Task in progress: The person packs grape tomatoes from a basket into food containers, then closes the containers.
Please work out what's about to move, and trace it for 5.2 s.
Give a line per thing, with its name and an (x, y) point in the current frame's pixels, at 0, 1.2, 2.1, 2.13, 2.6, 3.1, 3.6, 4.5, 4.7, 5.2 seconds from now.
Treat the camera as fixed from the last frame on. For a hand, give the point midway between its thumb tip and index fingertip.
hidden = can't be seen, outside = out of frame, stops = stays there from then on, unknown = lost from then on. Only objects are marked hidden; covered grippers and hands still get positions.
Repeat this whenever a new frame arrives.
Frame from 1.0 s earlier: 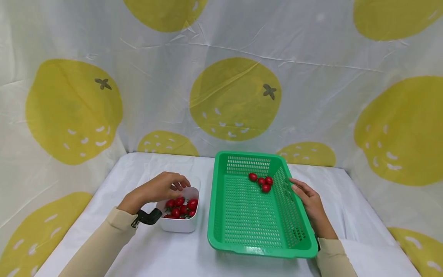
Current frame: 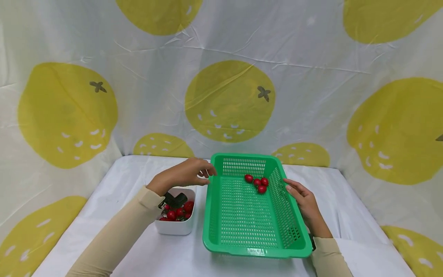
red grape tomato: (262, 189) (262, 189) (262, 189) (262, 189) (262, 190) (263, 192) (265, 196) (263, 183) (259, 181) (242, 174)
left hand: (217, 181) (264, 175) (277, 182) (277, 182) (271, 187) (271, 191) (271, 197) (270, 185) (265, 182) (248, 176)

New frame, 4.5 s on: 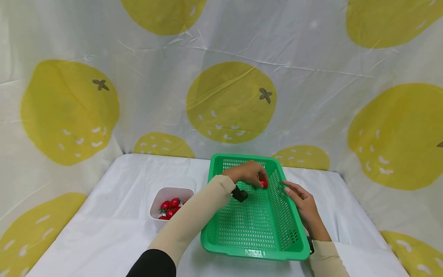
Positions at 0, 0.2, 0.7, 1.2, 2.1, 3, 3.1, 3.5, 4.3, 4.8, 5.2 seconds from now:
red grape tomato: (263, 185) (258, 182) (242, 175) (206, 174) (174, 192) (174, 213) stops
left hand: (270, 186) (265, 183) (248, 177) (212, 178) (180, 195) (176, 200) (176, 200) (178, 199) (204, 176) (228, 166) (244, 166)

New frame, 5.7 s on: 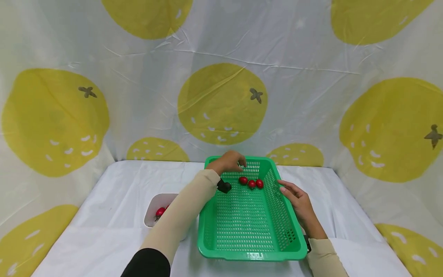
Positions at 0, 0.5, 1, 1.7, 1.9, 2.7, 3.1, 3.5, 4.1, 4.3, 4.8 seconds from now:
red grape tomato: (243, 181) (243, 181) (243, 181) (242, 184) (242, 185) (242, 185) (242, 179) (242, 173) (230, 176) (223, 176) (194, 180)
left hand: (249, 170) (253, 174) (251, 178) (249, 184) (248, 186) (249, 185) (249, 179) (250, 175) (239, 177) (231, 179) (201, 183)

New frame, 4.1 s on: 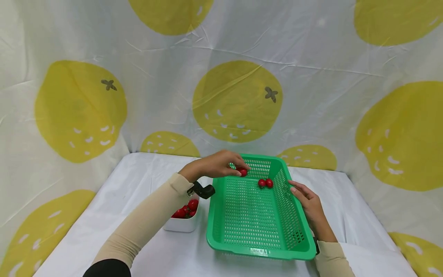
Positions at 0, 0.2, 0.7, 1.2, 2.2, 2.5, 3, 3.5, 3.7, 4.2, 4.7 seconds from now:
red grape tomato: (242, 172) (235, 172) (207, 174) (188, 185) (168, 208) stops
left hand: (251, 174) (243, 175) (214, 177) (195, 188) (177, 201) (178, 200) (182, 195) (200, 186) (211, 181) (238, 167) (262, 166)

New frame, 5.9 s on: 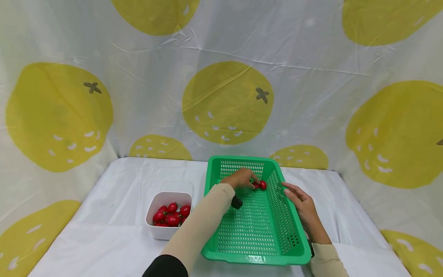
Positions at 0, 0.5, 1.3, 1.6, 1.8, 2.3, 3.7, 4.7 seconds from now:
red grape tomato: (255, 185) (255, 185) (254, 185) (254, 184) (255, 185) (254, 177) (200, 174) (172, 191)
left hand: (262, 187) (262, 189) (260, 190) (261, 190) (263, 189) (263, 182) (210, 180) (182, 198)

